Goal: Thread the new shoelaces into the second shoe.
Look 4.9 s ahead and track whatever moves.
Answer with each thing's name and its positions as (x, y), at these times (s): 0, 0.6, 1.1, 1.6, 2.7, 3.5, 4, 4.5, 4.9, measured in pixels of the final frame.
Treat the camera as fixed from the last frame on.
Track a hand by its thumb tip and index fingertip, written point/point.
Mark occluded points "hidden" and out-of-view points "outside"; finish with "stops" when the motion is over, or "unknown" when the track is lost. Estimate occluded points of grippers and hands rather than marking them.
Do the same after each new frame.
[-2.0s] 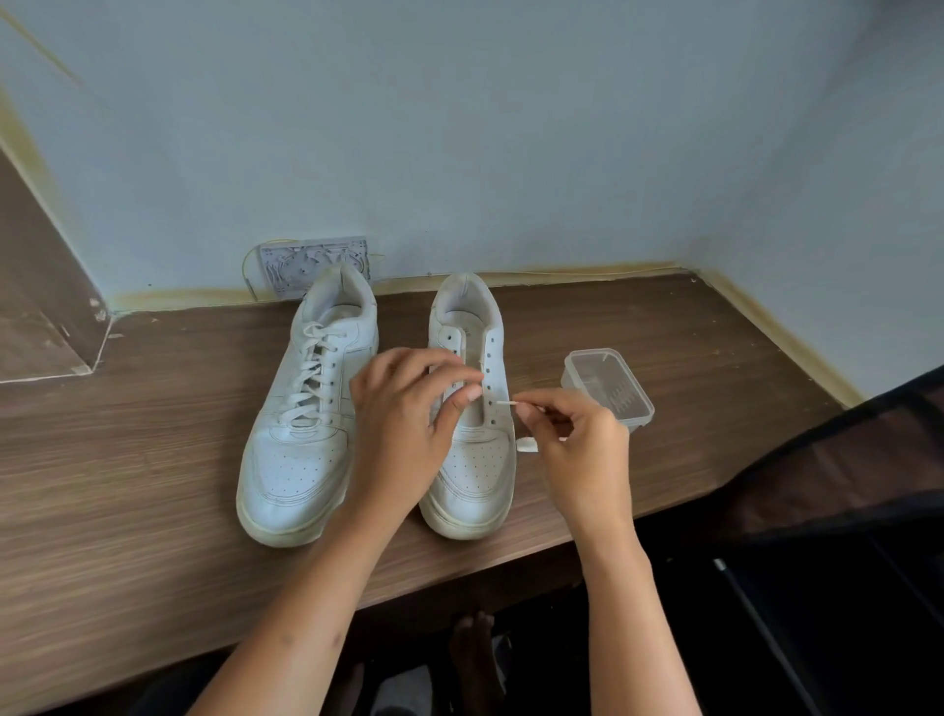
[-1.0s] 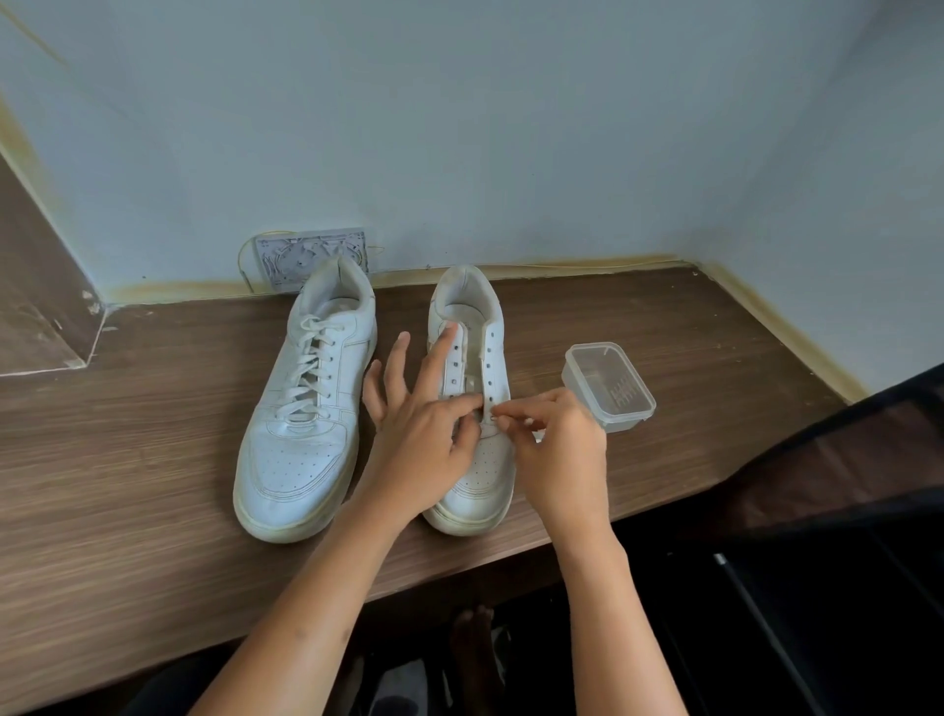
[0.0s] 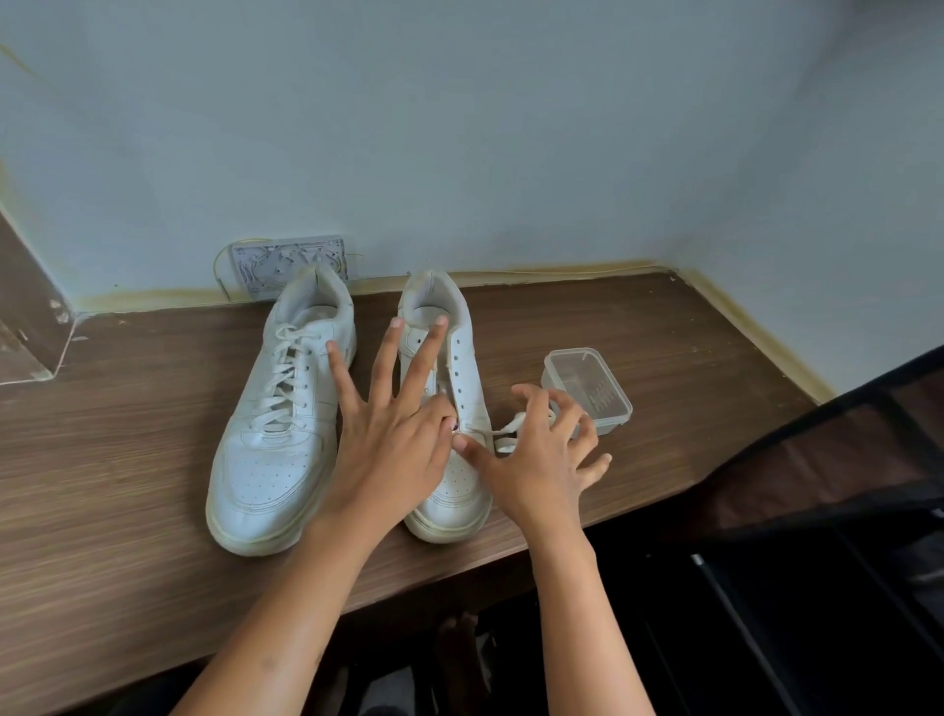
white shoelace: (509, 434) (481, 423) (463, 418) (545, 434) (479, 431) (523, 432) (508, 436) (504, 429) (492, 430)
left hand: (448, 415)/(437, 432) (401, 381)/(405, 383) (416, 440)/(439, 395) (425, 438)/(436, 383) (435, 434)/(434, 399) (419, 409)/(406, 388) (295, 353)/(283, 351) (372, 376)/(378, 384) (406, 395)/(394, 383)
right hand: (451, 430)/(516, 385) (426, 410)/(440, 380) (461, 418)/(449, 410) (437, 410)/(433, 411) (422, 433)/(473, 366) (433, 454)/(575, 392) (428, 456)/(567, 392) (423, 457)/(557, 392) (423, 456)/(556, 390)

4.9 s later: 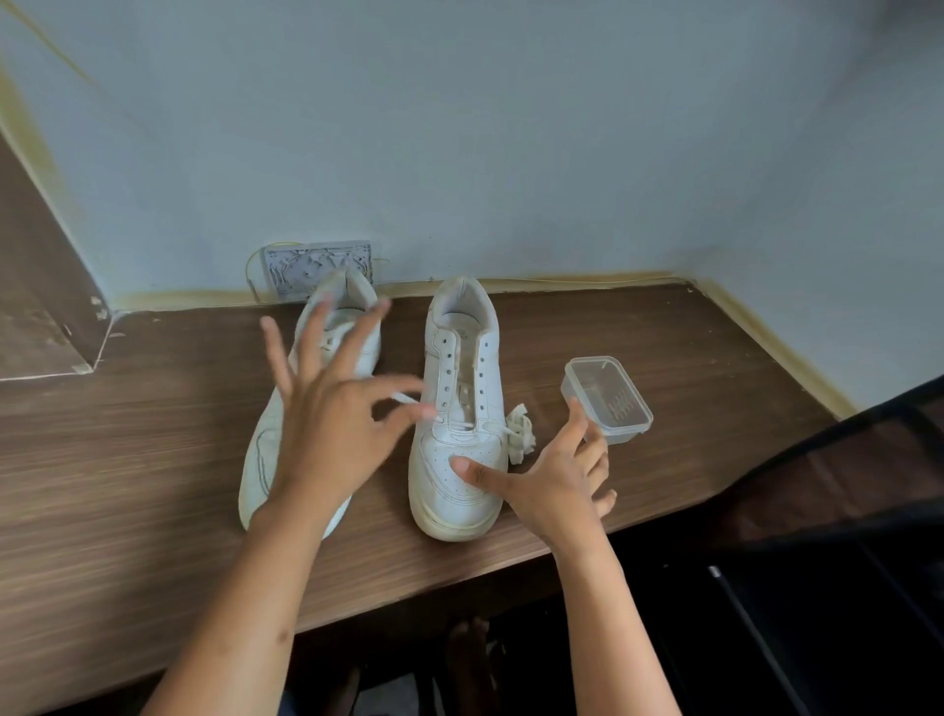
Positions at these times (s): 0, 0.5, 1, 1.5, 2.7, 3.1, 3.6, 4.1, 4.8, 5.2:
white shoelace: (518, 434) (439, 419) (433, 412) (453, 425) (435, 414) (462, 424) (478, 427) (555, 454) hidden (541, 626)
left hand: (434, 397)/(423, 385) (330, 341)/(314, 332) (386, 363)/(380, 370) (442, 417)/(435, 414) (396, 378)/(382, 360) (441, 419)/(444, 417) (408, 393)/(397, 431) (371, 278)/(413, 348) unknown
right hand: (449, 457)/(579, 397) (448, 457)/(574, 398) (448, 457)/(573, 399) (448, 457)/(571, 397) (451, 454)/(528, 400) (505, 419)/(508, 442) (572, 388)/(565, 390) (676, 315)/(648, 304) unknown

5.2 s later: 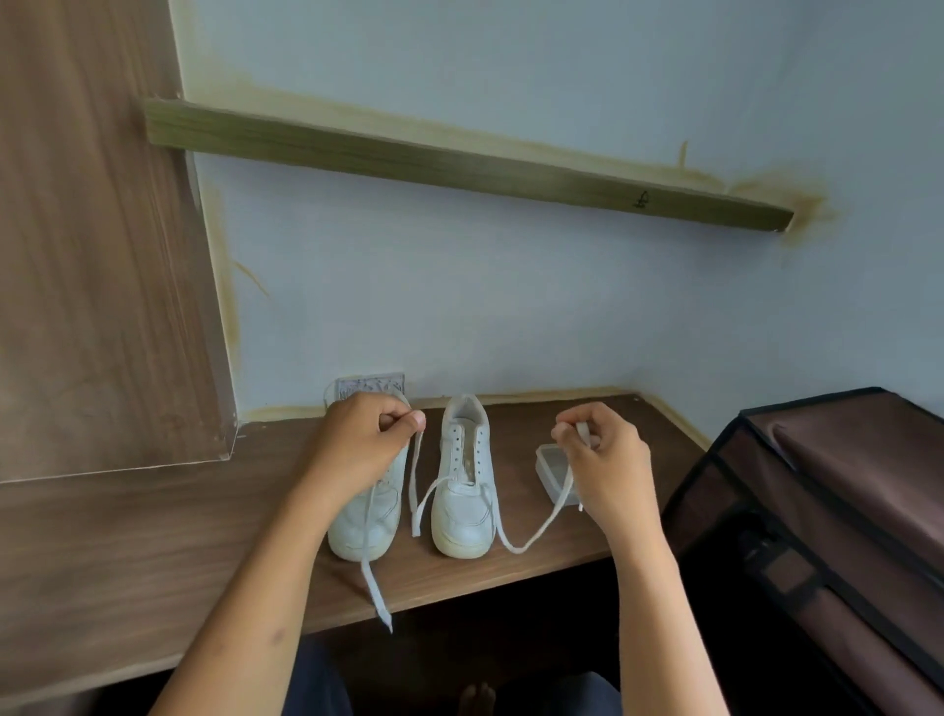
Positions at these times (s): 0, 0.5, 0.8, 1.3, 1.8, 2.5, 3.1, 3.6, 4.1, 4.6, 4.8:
white shoelace: (494, 517) (504, 541) (506, 540) (526, 508) (502, 498) (493, 492) (509, 499) (519, 499) (504, 301) (569, 218) (572, 210)
white sneaker with empty eyelets: (463, 477) (464, 465) (464, 458) (470, 439) (498, 394) stops
left hand: (424, 410)/(426, 430) (467, 497)/(463, 445) (475, 504)/(462, 463) (474, 503)/(464, 464) (427, 570)/(423, 575) (408, 527)/(411, 523) (476, 538)/(470, 507) (480, 410)/(487, 408) (519, 45)/(528, 54) outside outside
right hand: (567, 422)/(556, 423) (485, 484)/(495, 481) (500, 483)/(495, 490) (564, 489)/(574, 487) (534, 532)/(532, 522) (541, 534)/(527, 529) (524, 533)/(519, 518) (539, 414)/(534, 410) (611, 34)/(602, 45) outside outside

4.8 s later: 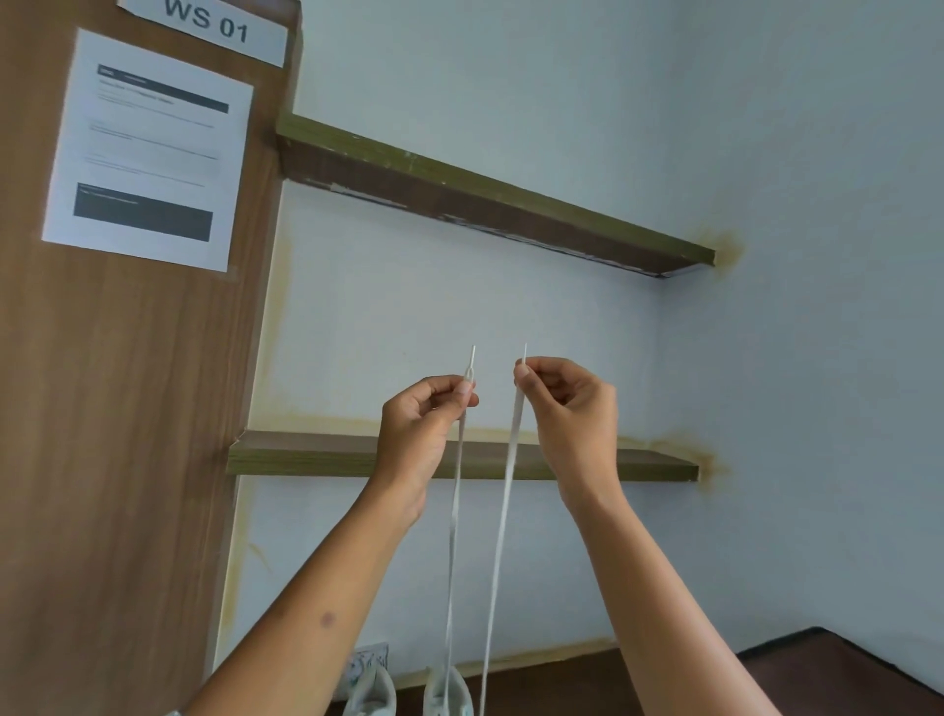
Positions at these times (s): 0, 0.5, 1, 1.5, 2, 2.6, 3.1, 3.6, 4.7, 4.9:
white shoelace: (499, 546) (502, 566) (530, 682) outside outside outside outside outside outside outside
white sneaker with empty eyelets: (448, 694) (448, 694) (448, 694) (448, 694) (448, 694) outside stops
left hand: (465, 381)/(473, 382) (461, 392)/(468, 393) (445, 519)/(449, 520) (411, 709)/(417, 701) outside outside outside outside outside outside
right hand: (523, 363)/(520, 367) (529, 372)/(525, 374) (531, 502)/(527, 507) outside outside outside outside outside stops

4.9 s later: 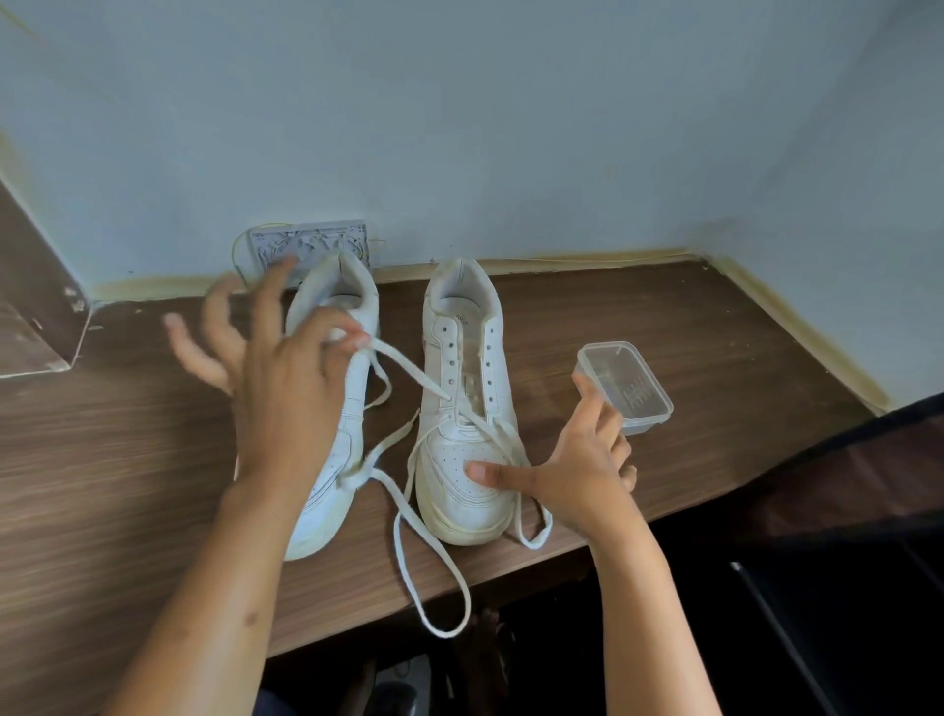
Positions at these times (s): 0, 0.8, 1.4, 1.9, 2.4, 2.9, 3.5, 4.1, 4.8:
white shoelace: (413, 443) (407, 470) (406, 465) (391, 438) (391, 441) (399, 485) (401, 488) stops
left hand: (364, 334)/(350, 334) (423, 375)/(419, 381) (455, 404)/(451, 386) (358, 341)/(337, 331) (369, 334)/(359, 342) (437, 387)/(432, 389) (412, 428)/(393, 448) (416, 432)/(394, 441) (451, 397)/(445, 397)
right hand: (458, 467)/(575, 366) (454, 470)/(566, 367) (453, 471)/(564, 366) (451, 472)/(563, 367) (450, 472)/(562, 368) (452, 470)/(561, 368) (449, 464)/(553, 383) (460, 459)/(559, 383) (494, 381)/(491, 347)

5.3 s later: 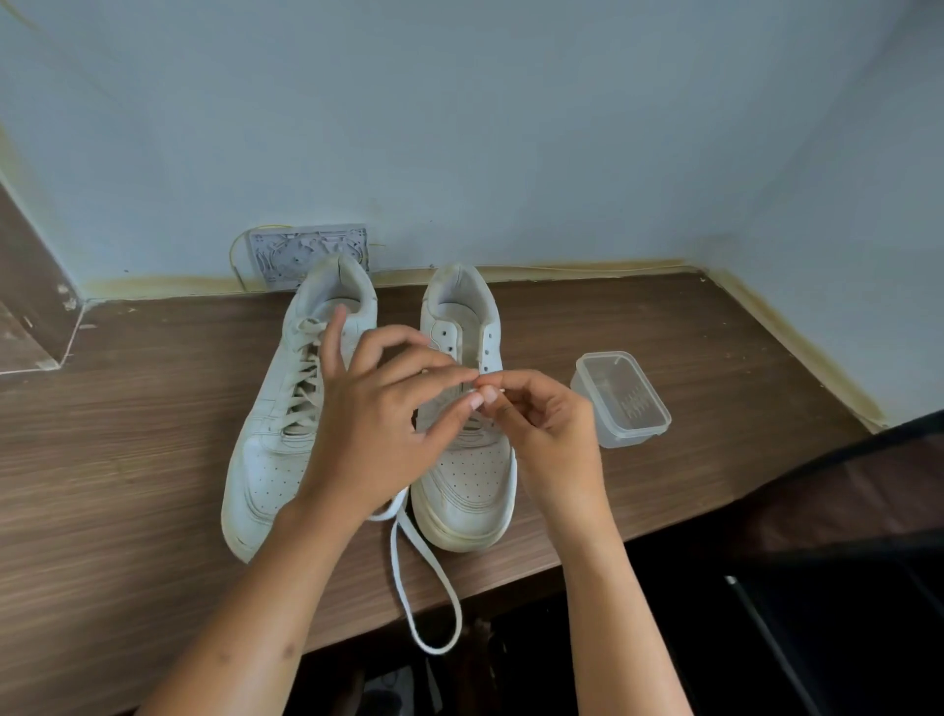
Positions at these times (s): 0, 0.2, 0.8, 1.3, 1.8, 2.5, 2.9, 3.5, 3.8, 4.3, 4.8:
white shoelace: (403, 517) (403, 520) (413, 537) (414, 534) (413, 531) (441, 477) (443, 432) (445, 431) (447, 431) (496, 403) (487, 410)
left hand: (480, 395)/(474, 373) (469, 389)/(479, 371) (462, 399)/(457, 395) (467, 410)/(465, 410) (478, 394)/(477, 389) (471, 410)/(452, 413) (437, 395)/(433, 396) (431, 398)/(435, 395) stops
right hand: (484, 392)/(478, 381) (488, 386)/(488, 377) (474, 396)/(503, 358) (503, 399)/(503, 381) (503, 407)/(495, 410) (510, 400)/(511, 404) (577, 395)/(590, 381) (596, 403)/(591, 396) (492, 399)/(499, 386) (606, 383)/(607, 373) (543, 391)/(537, 393)

